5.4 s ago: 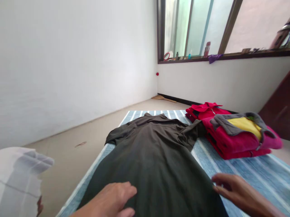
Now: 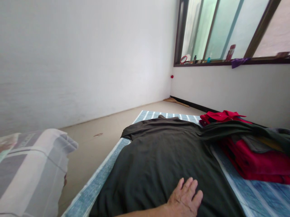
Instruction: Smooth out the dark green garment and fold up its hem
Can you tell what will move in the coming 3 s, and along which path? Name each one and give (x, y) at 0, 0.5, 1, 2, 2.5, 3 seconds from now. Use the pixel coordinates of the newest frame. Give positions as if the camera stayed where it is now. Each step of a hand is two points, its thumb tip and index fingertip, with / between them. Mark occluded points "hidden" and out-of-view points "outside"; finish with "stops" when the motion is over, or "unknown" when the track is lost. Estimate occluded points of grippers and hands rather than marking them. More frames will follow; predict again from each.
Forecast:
left hand: outside/(203, 194) outside/(204, 196) (126, 140)/(124, 145) (133, 147)/(136, 144) (129, 155)/(130, 153) (123, 166)/(125, 161)

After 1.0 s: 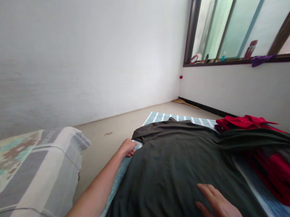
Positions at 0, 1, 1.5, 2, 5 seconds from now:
dark green long-sleeved garment: (179, 165) (182, 165) (182, 168) (182, 167) (193, 178)
left hand: (138, 142)/(136, 147) (147, 150)/(148, 146) (143, 158)/(143, 156) (137, 170)/(138, 165) (159, 197)/(158, 177)
right hand: (202, 201)/(198, 188) (179, 200)/(179, 186) (180, 200)/(179, 187) (181, 199)/(179, 187) outside

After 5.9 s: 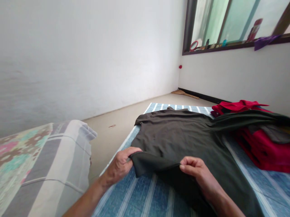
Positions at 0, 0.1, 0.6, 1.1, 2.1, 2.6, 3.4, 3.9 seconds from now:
left hand: (135, 158)/(143, 152) (129, 165)/(136, 163) (146, 201)/(148, 204) (144, 171)/(153, 149) (145, 166)/(157, 145) (142, 167)/(152, 145) (138, 178)/(149, 160) (141, 185)/(150, 171)
right hand: (179, 167)/(183, 172) (172, 193)/(175, 194) (169, 171)/(171, 178) (172, 138)/(171, 141) (166, 154)/(163, 152) (160, 153)/(156, 143) (150, 178)/(146, 163) (192, 181)/(185, 178)

